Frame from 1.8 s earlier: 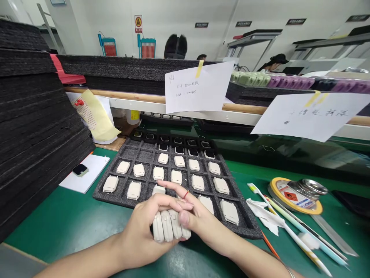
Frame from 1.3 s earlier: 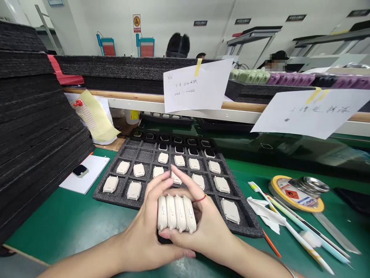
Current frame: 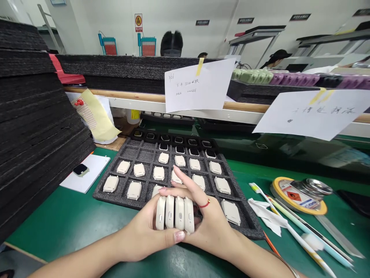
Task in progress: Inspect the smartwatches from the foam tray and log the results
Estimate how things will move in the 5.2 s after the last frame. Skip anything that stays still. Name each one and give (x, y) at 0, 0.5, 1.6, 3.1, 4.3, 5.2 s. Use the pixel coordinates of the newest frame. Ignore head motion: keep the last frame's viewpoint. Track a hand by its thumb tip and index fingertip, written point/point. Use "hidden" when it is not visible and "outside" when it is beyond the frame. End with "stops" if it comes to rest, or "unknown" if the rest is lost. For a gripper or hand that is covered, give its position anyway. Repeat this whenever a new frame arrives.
cream smartwatch body: (188, 215) (189, 216) (186, 219) (192, 219) (182, 222) (183, 226)
cream smartwatch body: (179, 213) (180, 212) (177, 214) (183, 217) (173, 220) (174, 222)
cream smartwatch body: (169, 212) (171, 208) (169, 209) (174, 212) (164, 219) (164, 225)
cream smartwatch body: (160, 212) (162, 208) (160, 208) (164, 208) (155, 216) (154, 227)
left hand: (186, 230)/(183, 201) (177, 219)/(182, 192) (176, 218)/(176, 182) (176, 216)/(181, 195) (191, 234)/(180, 200) (181, 232)/(183, 203)
right hand: (163, 232)/(176, 168) (167, 219)/(181, 169) (165, 220)/(176, 173) (166, 226)/(175, 171) (164, 236)/(163, 192) (178, 215)/(161, 182)

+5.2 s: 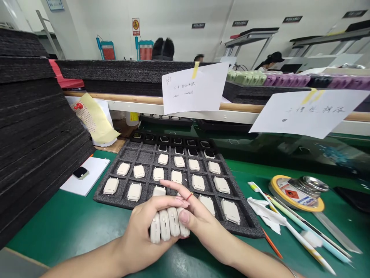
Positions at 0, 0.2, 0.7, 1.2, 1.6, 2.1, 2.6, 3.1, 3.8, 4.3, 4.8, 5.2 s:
cream smartwatch body: (183, 225) (183, 216) (186, 211) (172, 208) (170, 208) (168, 213) (167, 216) (168, 218) (169, 210) (168, 213) (168, 216) (169, 218)
cream smartwatch body: (174, 222) (174, 219) (178, 212) (163, 212) (160, 215) (155, 222) (153, 223) (155, 223) (160, 214) (154, 223) stops
cream smartwatch body: (165, 225) (165, 225) (170, 212) (158, 215) (155, 218) (149, 224) (148, 225) (150, 226) (154, 220) (150, 223) (149, 226) (151, 226)
cream smartwatch body: (155, 228) (156, 228) (163, 216) (152, 217) (149, 219) (145, 223) (144, 224) (145, 226) (148, 222) (146, 223) stops
clear screen film: hidden hidden hidden hidden (170, 200) (161, 188) (161, 186) (180, 178) (170, 208) hidden hidden hidden
left hand: (181, 231)/(183, 203) (180, 229)/(183, 203) (185, 234)/(176, 186) (168, 194)/(178, 201) (164, 194)/(173, 198) (155, 197)/(179, 207) (155, 197)/(179, 204) (155, 201)/(176, 200) (161, 200)/(171, 195) (157, 192)/(181, 210) (157, 197)/(180, 208) (161, 199)/(179, 204)
right hand: (177, 214)/(161, 183) (173, 229)/(161, 184) (162, 230)/(165, 173) (168, 226)/(161, 181) (180, 203)/(180, 209) (166, 230)/(166, 192) (165, 233)/(166, 194) (187, 218)/(186, 191) (175, 230)/(166, 217) (170, 228)/(168, 191) (174, 225)/(167, 194) (173, 224)/(166, 199)

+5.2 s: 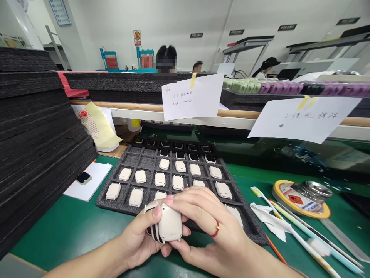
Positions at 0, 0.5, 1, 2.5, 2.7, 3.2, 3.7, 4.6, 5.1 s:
cream smartwatch body: (170, 222) (176, 221) (175, 215) (172, 187) stops
cream smartwatch body: (157, 230) (164, 229) (164, 222) (165, 214) (166, 215) (166, 219) stops
cream smartwatch body: (153, 231) (158, 230) (156, 207) (155, 219) (155, 220) (153, 222) (156, 224) stops
cream smartwatch body: (148, 230) (150, 211) (148, 206) (149, 220) (150, 222) (148, 224) stops
clear screen film: hidden hidden hidden hidden (167, 214) (174, 190) (160, 197) (157, 195) (156, 196)
left hand: (162, 204)/(180, 209) (170, 206)/(173, 205) (173, 202)/(170, 199) (161, 190)/(168, 208) (162, 191)/(170, 210) (161, 193)/(176, 209) (163, 193)/(178, 216) (162, 193)/(176, 213) (161, 194)/(177, 217)
right hand: (175, 229)/(167, 204) (184, 222)/(171, 206) (183, 218)/(169, 202) (167, 228)/(171, 225) (172, 223)/(173, 226) (188, 205)/(192, 200) (167, 219)/(163, 205) (173, 235)/(163, 206) (169, 237)/(162, 206)

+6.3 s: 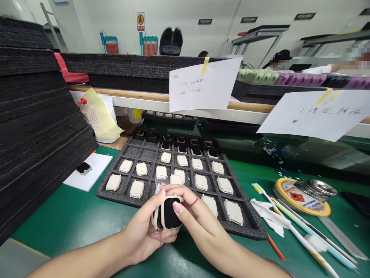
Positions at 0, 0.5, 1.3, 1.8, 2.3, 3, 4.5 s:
cream smartwatch body: (172, 212) (167, 209) (164, 211) (167, 214) (169, 215) (173, 213) (176, 182)
cream smartwatch body: (160, 216) (155, 213) (151, 215) (153, 217) (155, 217) (155, 214) (171, 216)
cream smartwatch body: (154, 219) (151, 216) (147, 216) (149, 219) (151, 219) (150, 217) (157, 219)
clear screen film: (161, 186) (178, 178) (209, 168) (193, 205) (171, 214) hidden hidden
left hand: (167, 188)/(174, 205) (161, 184)/(174, 198) (161, 184)/(176, 199) (161, 186)/(176, 203) (164, 189)/(176, 203) (163, 187)/(172, 203) (168, 188)/(185, 207)
right hand: (174, 202)/(164, 200) (172, 224)/(170, 217) (210, 196)/(206, 205) (203, 218)/(195, 219) (203, 249)/(166, 239) (171, 229)/(173, 194) (179, 186)/(174, 171)

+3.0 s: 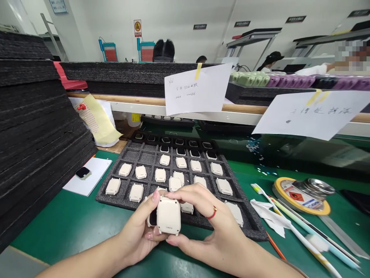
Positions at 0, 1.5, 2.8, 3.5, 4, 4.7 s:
cream smartwatch body: (169, 216) (174, 184) stops
cream smartwatch body: (154, 218) (168, 220) (170, 215) (165, 215) (166, 217) (167, 215)
cream smartwatch body: (149, 221) (156, 222) (157, 221) (151, 221) (151, 222) (154, 221)
clear screen film: hidden hidden (171, 211) (168, 184) (173, 175) (169, 213)
left hand: (161, 190)/(171, 206) (166, 191)/(183, 210) (165, 188)/(175, 207) (158, 186)/(178, 202) (157, 187)/(179, 201) (158, 189)/(177, 198)
right hand: (170, 233)/(170, 197) (177, 189)/(173, 173) (177, 212)/(180, 218) (167, 231)/(167, 192) (176, 226)/(175, 188) (181, 239)/(165, 234)

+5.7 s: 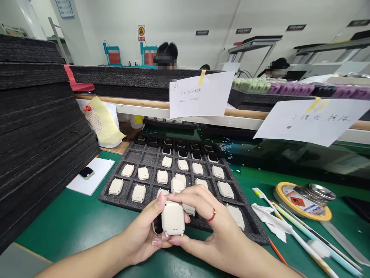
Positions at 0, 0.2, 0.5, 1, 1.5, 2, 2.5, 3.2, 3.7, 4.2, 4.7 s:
cream smartwatch body: (173, 219) (182, 201) (181, 184) stops
cream smartwatch body: (158, 224) (166, 221) (174, 226) (174, 223) (172, 213) (171, 215) (170, 216) (171, 217) (171, 216) (171, 220) (169, 217)
clear screen film: hidden hidden hidden hidden (173, 212) (180, 188) (166, 192) (191, 198) (172, 216) hidden hidden
left hand: (170, 192)/(182, 211) (171, 189)/(184, 214) (194, 219)/(190, 227) (178, 195)/(186, 221) (169, 188)/(181, 208) (165, 186)/(184, 208) (163, 187)/(184, 209) (164, 189)/(182, 211) (165, 188)/(184, 208) (165, 186)/(178, 211) (167, 187)/(177, 207)
right hand: (172, 234)/(169, 200) (181, 208)/(180, 187) (181, 189)/(181, 174) (177, 211)/(178, 193) (172, 225)/(178, 224) (183, 217)/(190, 198) (169, 233)/(169, 196) (198, 212)/(194, 203) (185, 237)/(168, 235) (171, 235)/(172, 202) (172, 232)/(168, 197)

